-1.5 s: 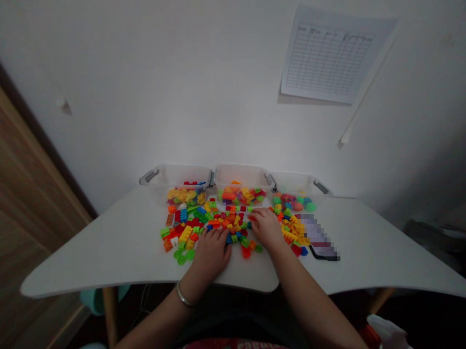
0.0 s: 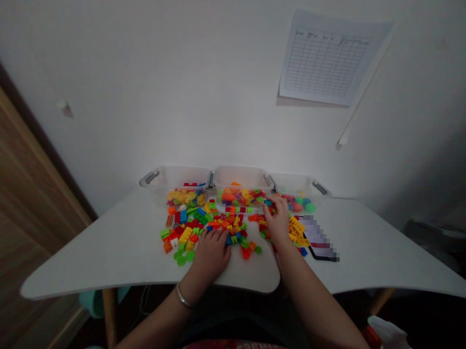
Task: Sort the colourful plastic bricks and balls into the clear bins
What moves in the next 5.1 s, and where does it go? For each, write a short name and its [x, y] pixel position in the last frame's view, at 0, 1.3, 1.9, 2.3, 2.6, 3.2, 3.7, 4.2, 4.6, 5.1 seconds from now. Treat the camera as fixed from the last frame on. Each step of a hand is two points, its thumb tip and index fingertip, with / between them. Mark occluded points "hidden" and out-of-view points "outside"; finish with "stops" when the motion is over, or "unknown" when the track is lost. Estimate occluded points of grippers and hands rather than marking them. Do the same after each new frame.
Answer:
small green brick: hidden hidden hidden [245, 225] [245, 225] [248, 225] [250, 226] [255, 215] [267, 186] hidden
right hand: [265, 204]/[264, 199] [259, 184]/[255, 181] [271, 201]/[265, 198] [250, 226]/[245, 220] [249, 228]/[244, 221] [250, 228]/[246, 220] [252, 228]/[246, 222] [254, 217]/[251, 213] [265, 184]/[261, 183] [262, 188]/[255, 188]

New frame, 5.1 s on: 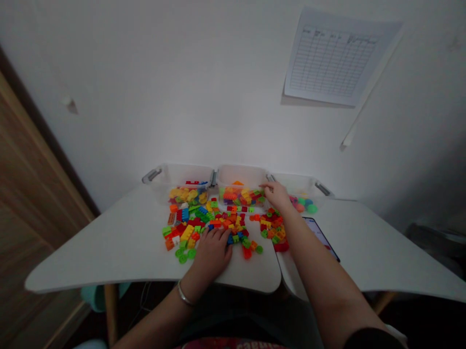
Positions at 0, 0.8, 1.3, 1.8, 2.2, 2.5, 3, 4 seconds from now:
small green brick: hidden hidden hidden hidden hidden [253, 220] [253, 236] hidden
left hand: [229, 245]/[231, 231] [230, 244]/[232, 232] [230, 245]/[232, 231] [230, 245]/[232, 231] [231, 245]/[232, 231] [230, 244]/[231, 230] [230, 244]/[233, 226] [241, 225]/[241, 222]
right hand: [265, 188]/[258, 187] [268, 199]/[261, 198] [248, 227]/[243, 226] [252, 228]/[246, 225] [252, 230]/[246, 227] [254, 224]/[252, 217] [254, 241]/[254, 235] [253, 241]/[250, 232]

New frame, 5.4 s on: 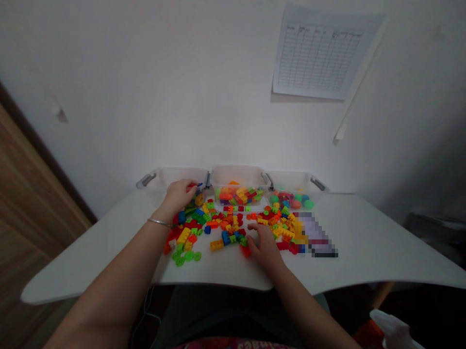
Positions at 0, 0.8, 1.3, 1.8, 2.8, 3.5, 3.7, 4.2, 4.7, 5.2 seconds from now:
small lime green brick: hidden hidden hidden [197, 217] [189, 184] hidden hidden hidden hidden hidden
left hand: [196, 186]/[196, 186] [196, 231]/[202, 229] [196, 232]/[202, 230] [205, 222]/[203, 215] [191, 187]/[190, 183] [189, 194]/[189, 181] [186, 208]/[188, 201] [196, 243]/[201, 236] [190, 258]/[196, 251] [198, 251]/[203, 245]

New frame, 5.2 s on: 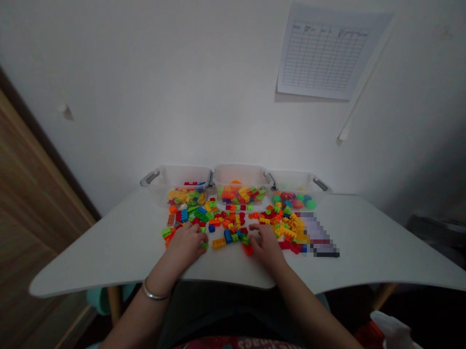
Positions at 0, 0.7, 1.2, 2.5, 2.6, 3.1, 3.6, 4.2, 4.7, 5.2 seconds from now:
small lime green brick: [205, 246] [201, 193] [191, 178] hidden hidden hidden hidden hidden hidden hidden
left hand: [201, 248]/[206, 243] [202, 196]/[200, 193] [193, 180]/[189, 178] [196, 206]/[199, 198] [200, 235]/[204, 216] [210, 254]/[213, 226] [212, 233]/[216, 212] unknown

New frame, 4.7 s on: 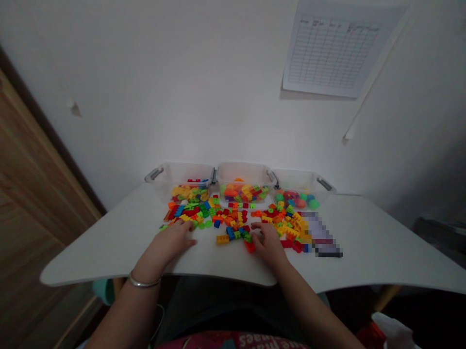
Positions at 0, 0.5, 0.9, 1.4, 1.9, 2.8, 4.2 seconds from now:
lime green rounded brick: [208, 224] [208, 224] [208, 224] [212, 223] [206, 195] hidden hidden
left hand: [192, 240]/[192, 231] [186, 237]/[195, 235] [202, 226]/[207, 226] [211, 226]/[213, 223] [207, 199]/[206, 189] [198, 178]/[201, 175] [205, 225]/[209, 224]

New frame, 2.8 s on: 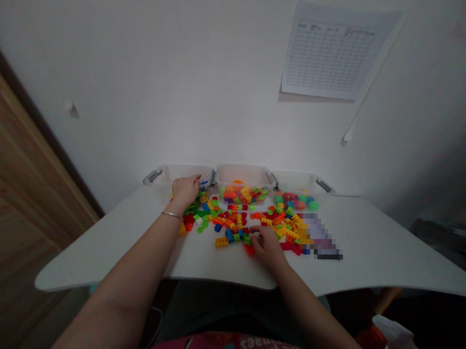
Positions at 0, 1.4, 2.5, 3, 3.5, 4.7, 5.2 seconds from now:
small lime green brick: hidden hidden [198, 212] [194, 182] hidden hidden hidden
left hand: [198, 180]/[200, 177] [204, 228]/[208, 227] [206, 213]/[205, 210] [196, 182]/[195, 179] [201, 247]/[203, 227] [194, 240]/[191, 217] [194, 237]/[197, 231]

